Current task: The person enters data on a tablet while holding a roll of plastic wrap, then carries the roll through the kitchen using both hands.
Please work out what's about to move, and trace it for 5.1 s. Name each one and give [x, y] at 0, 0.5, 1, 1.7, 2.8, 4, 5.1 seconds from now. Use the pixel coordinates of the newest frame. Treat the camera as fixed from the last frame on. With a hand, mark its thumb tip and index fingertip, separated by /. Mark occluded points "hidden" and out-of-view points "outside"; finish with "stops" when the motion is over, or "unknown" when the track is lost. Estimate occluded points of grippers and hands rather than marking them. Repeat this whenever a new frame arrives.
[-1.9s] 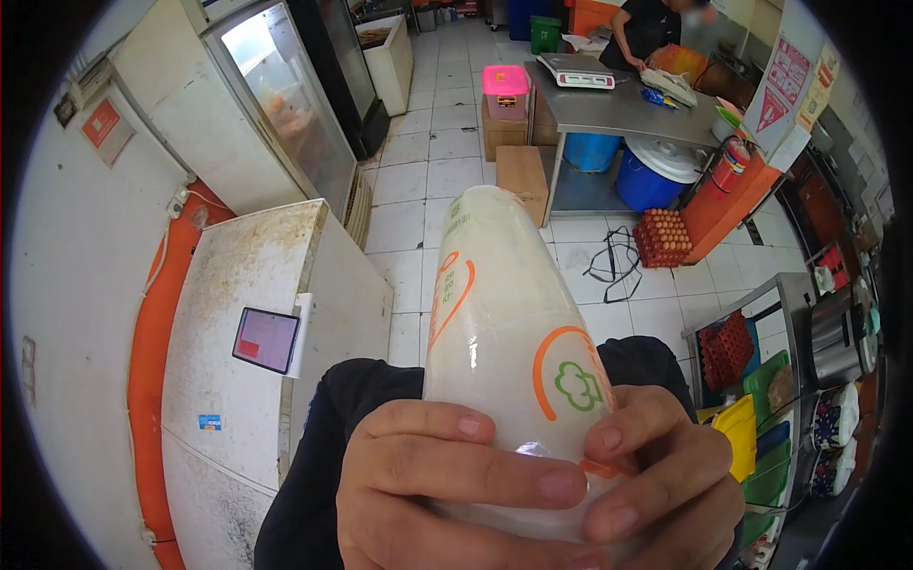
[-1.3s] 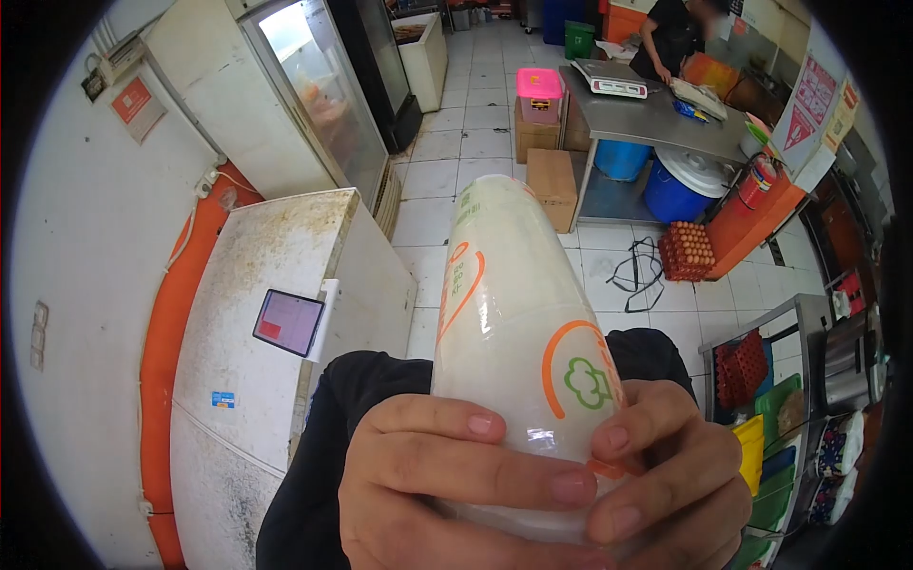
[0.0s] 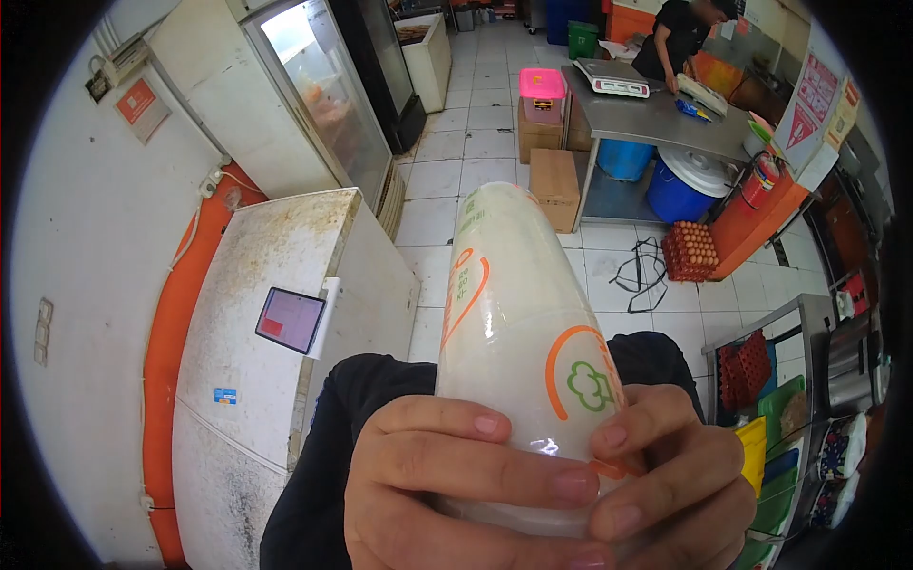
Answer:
roll of plastic wrap with orange and green print: [524, 359] [558, 335] [571, 350] [575, 356] [588, 311] [558, 349] [581, 327]
left hand: outside outside [473, 568]/outside outside outside/[747, 476] outside/[568, 484] [600, 512]/[571, 477]
right hand: outside [695, 537]/[648, 535] [701, 534]/[655, 532] [693, 553]/[647, 547] [692, 523]/[681, 502] [680, 526]/[650, 528] outside

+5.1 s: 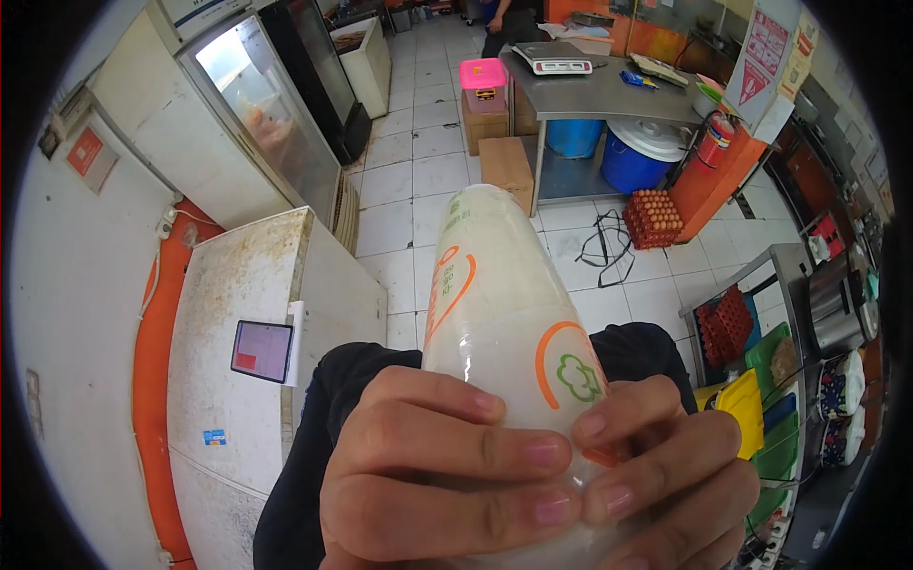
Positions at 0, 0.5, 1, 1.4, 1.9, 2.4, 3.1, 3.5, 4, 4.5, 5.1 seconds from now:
roll of plastic wrap with orange and green print: [509, 356] [497, 384] [492, 385] [502, 380] [490, 367] [482, 364] [454, 354] [455, 362] [463, 369] [568, 329] [764, 390]
left hand: outside/[512, 524] outside outside/[507, 549] [560, 516]/[529, 527] outside/[476, 569] outside outside/[413, 554] outside outside outside/[541, 551] [710, 535]/[725, 510]
right hand: outside outside/[628, 569] outside/[635, 558] outside [673, 545]/[630, 536] [657, 540]/[630, 528] [617, 478]/[609, 496] outside [606, 568]/[600, 551] [682, 543]/[663, 520] [751, 566]/[740, 551]

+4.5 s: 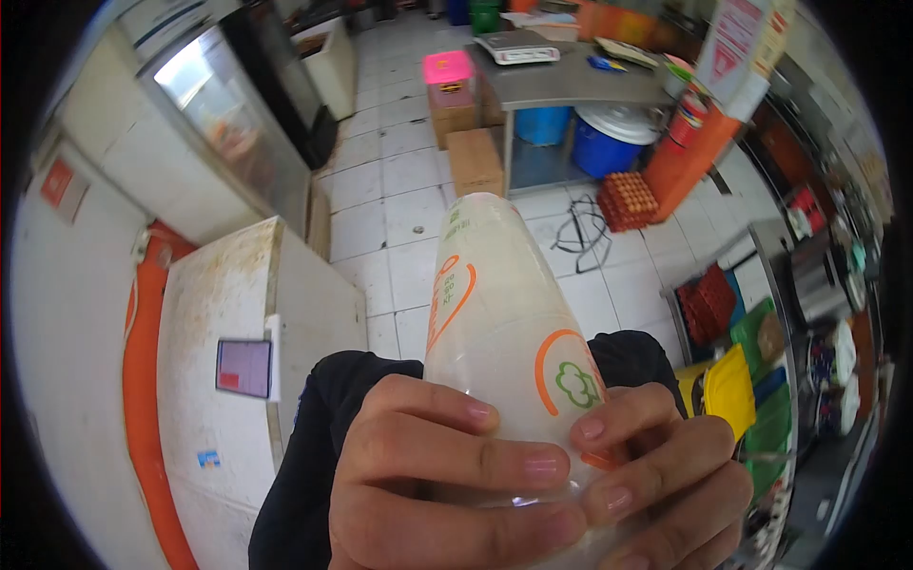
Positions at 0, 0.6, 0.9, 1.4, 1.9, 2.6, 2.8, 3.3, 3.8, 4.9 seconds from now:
roll of plastic wrap with orange and green print: [511, 363] [745, 399] [757, 385] [724, 365] [692, 383] [676, 451] [665, 481] [640, 503] [643, 478] [634, 434]
left hand: outside [681, 561]/[697, 537] outside/[700, 548] outside/[665, 545] outside/[641, 563] outside outside outside [662, 566]/outside outside
right hand: outside/[622, 556] outside/[720, 566] outside/[728, 569] outside/[724, 556] outside outside unknown

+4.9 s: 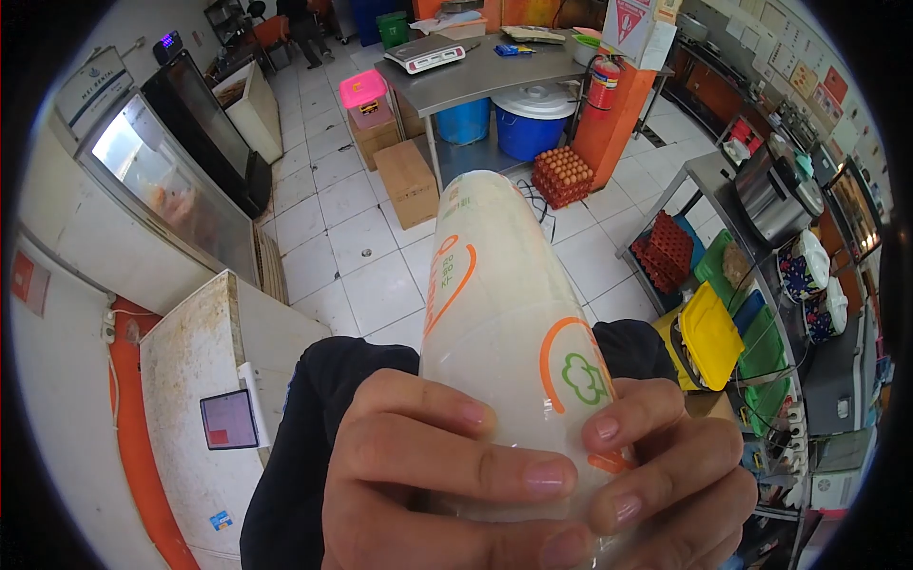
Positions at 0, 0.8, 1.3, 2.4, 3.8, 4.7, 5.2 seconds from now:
roll of plastic wrap with orange and green print: [512, 351] [497, 369] [482, 368] [487, 355] [514, 313] [540, 337] [565, 334]
left hand: outside [531, 540]/outside outside outside outside outside outside
right hand: outside outside [685, 509]/[632, 523] [686, 510]/[633, 515] [645, 549]/[639, 525] outside [688, 564]/[663, 535]

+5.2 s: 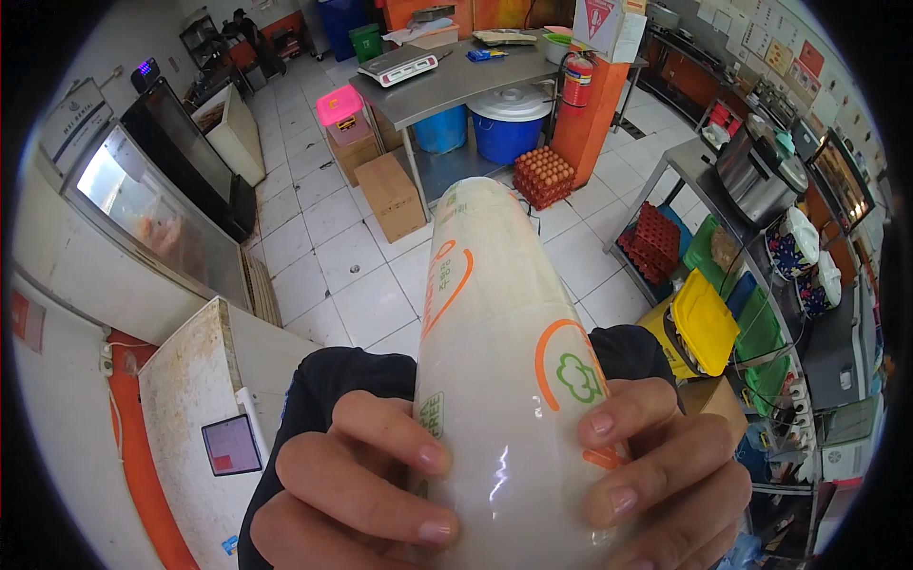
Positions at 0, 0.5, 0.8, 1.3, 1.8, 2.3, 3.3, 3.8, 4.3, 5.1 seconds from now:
roll of plastic wrap with orange and green print: [508, 358] [527, 359] [516, 350] [478, 344] [327, 393] [161, 483] [141, 544] [146, 544] [182, 565] outside
right hand: outside/[626, 549] outside/[644, 545] outside/[634, 543] outside/[609, 556] outside outside unknown

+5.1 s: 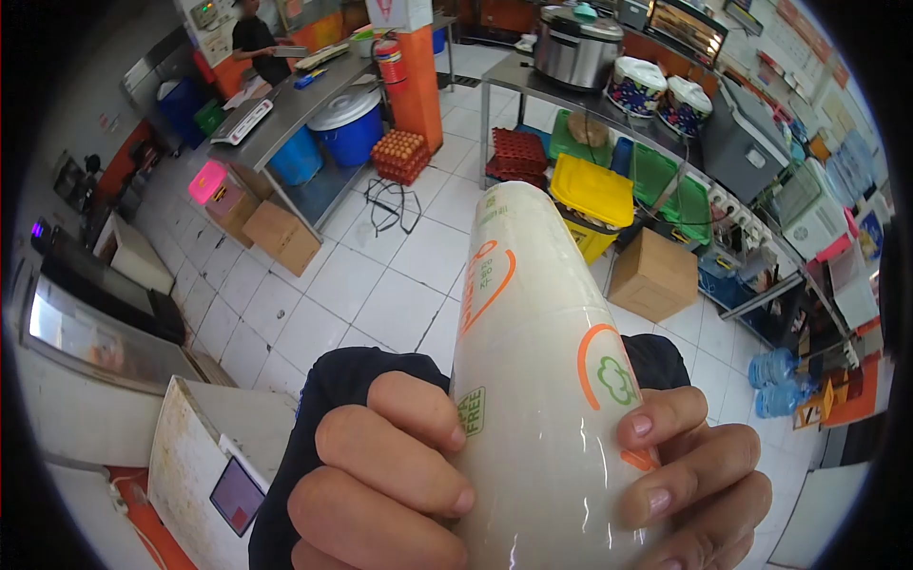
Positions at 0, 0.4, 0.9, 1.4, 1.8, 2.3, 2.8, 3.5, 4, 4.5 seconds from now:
roll of plastic wrap with orange and green print: [542, 362] [665, 336] [512, 302] [184, 289] [100, 312] [90, 307] [138, 195] [249, 79] [278, 66] [275, 68]
left hand: outside [658, 569]/[598, 563] [416, 545]/[445, 540] [114, 385]/[146, 408] [70, 386]/[80, 382] [66, 379]/[68, 366] [94, 245]/[101, 247] [196, 101]/[203, 99] [225, 77]/[234, 82] [236, 79]/[234, 97]
right hand: outside/[659, 552] [746, 513]/[731, 502] [673, 526]/[650, 502] [186, 408]/[205, 399] [92, 363]/[89, 354] [81, 332]/[80, 326] [125, 201]/[138, 211] [253, 61]/[261, 75] [287, 58]/[283, 55] [290, 54]/[292, 66]

